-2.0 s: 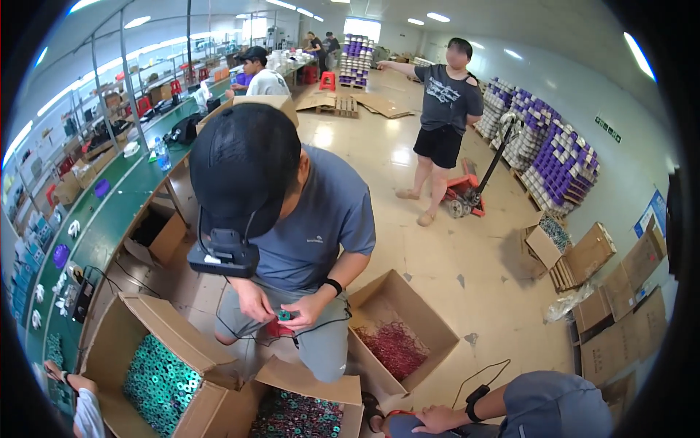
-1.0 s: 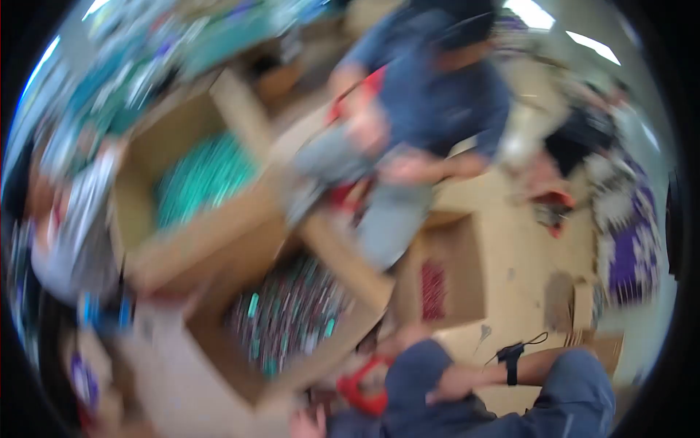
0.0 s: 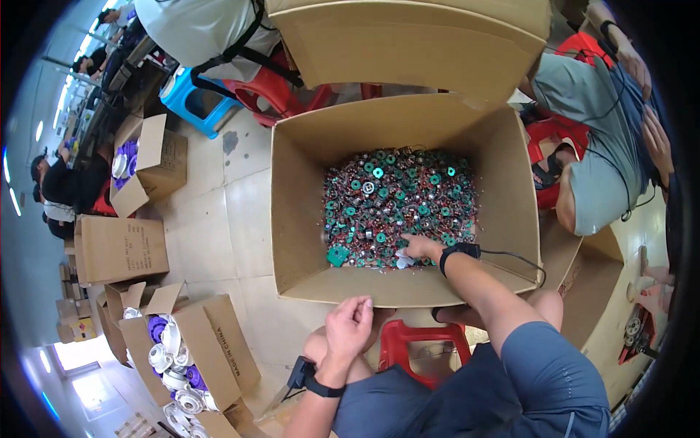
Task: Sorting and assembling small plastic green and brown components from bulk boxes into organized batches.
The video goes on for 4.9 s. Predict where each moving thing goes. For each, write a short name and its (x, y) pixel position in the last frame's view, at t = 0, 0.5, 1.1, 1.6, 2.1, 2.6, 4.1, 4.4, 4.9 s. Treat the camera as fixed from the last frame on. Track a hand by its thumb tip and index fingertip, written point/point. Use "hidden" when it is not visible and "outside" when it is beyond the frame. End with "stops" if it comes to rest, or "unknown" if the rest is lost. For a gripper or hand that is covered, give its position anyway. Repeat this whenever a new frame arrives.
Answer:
small round motor with green circuit board: (402, 243) (421, 288) (467, 426) outside (478, 419) (488, 380) (482, 386) (478, 383) (473, 383)
red and black wire with white plug: hidden hidden (511, 410) outside (513, 423) (506, 393) hidden (523, 386) (507, 393)
left hand: (367, 303)/(365, 300) (396, 283)/(394, 275) (468, 415)/(484, 383) outside (479, 419)/(480, 393) (487, 378)/(487, 358) (477, 389)/(482, 369) (481, 388)/(482, 368) (475, 386)/(475, 368)
right hand: (399, 250)/(399, 233) (446, 216)/(441, 218) (530, 437)/(523, 424) outside (499, 426)/(506, 420) (511, 379)/(518, 377) (503, 377)/(503, 376) (505, 381)/(508, 377) (494, 381)/(501, 379)

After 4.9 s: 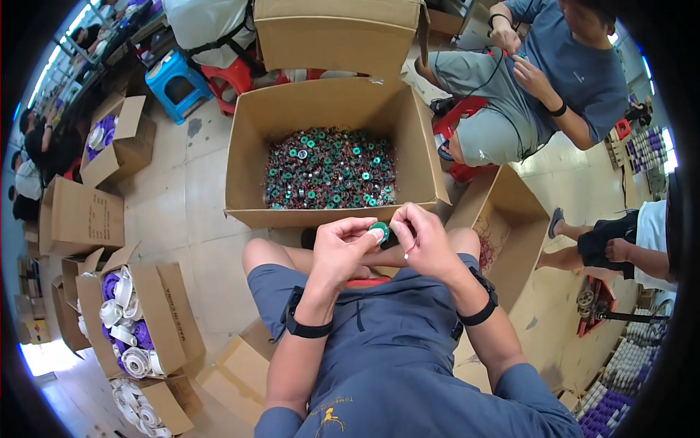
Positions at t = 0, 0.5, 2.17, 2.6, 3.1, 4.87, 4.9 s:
small round motor with green circuit board: (378, 232) (371, 226) (374, 226) (344, 229) (312, 233) (238, 360) (238, 360)
red and black wire with white plug: (413, 242) (396, 236) (402, 236) (401, 242) (429, 209) hidden hidden
right hand: (394, 222)/(400, 222) (388, 218)/(392, 219) (389, 215)/(393, 216) (386, 221)/(391, 220) (448, 203)/(447, 203) (332, 177)/(331, 174) (334, 176)/(331, 173)

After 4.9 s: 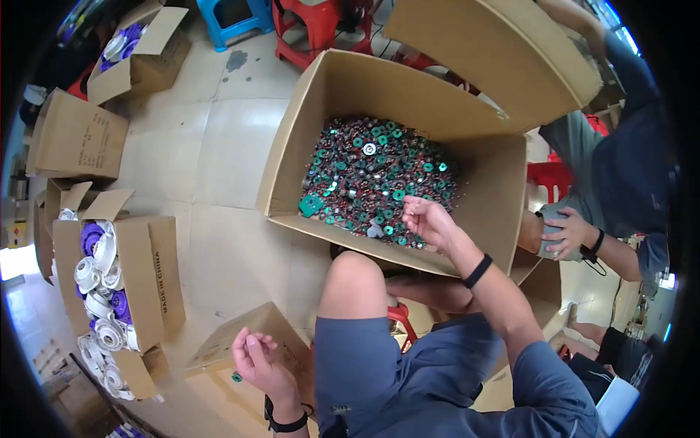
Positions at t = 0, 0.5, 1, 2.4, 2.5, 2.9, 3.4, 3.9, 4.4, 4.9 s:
small round motor with green circuit board: hidden (445, 366) (443, 378) (456, 370) (453, 371) (459, 355) (463, 365) (461, 345) (454, 356) (454, 363)
red and black wire with white plug: hidden (476, 367) (463, 385) hidden hidden hidden hidden hidden hidden hidden
left hand: (251, 339)/(249, 329) (445, 339)/(455, 324) (448, 380)/(462, 355) (460, 376)/(457, 357) (456, 376)/(455, 357) (455, 367)/(456, 344) (458, 365)/(458, 349) (457, 347)/(456, 329) (449, 356)/(451, 341) (452, 360)/(454, 347)
right hand: (411, 208)/(405, 198) (507, 373)/(499, 373) (460, 396)/(474, 379) (468, 369)/(470, 364) (465, 370)/(468, 365) (477, 362)/(474, 363) (476, 365)/(477, 364) (476, 345)/(472, 343) (471, 361)/(468, 355) (472, 364)/(470, 358)

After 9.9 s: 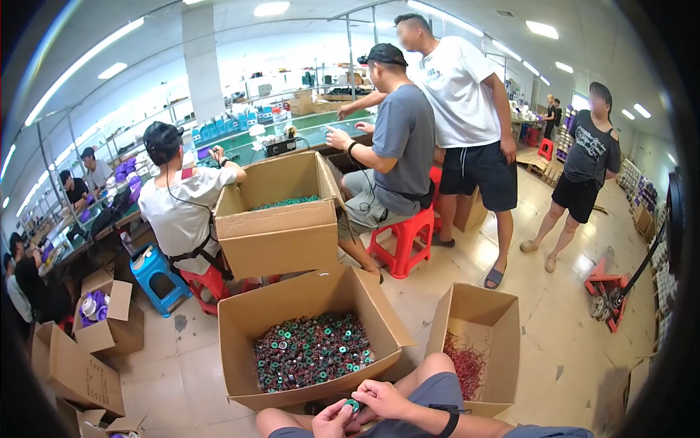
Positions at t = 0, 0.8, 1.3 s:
small round motor with green circuit board: (352, 406) (354, 405) (297, 403)
left hand: (350, 407)/(350, 400) (349, 404)/(351, 398) (292, 404)/(291, 399)
right hand: (354, 395)/(361, 398) (354, 396)/(360, 396) (410, 341)/(410, 348)

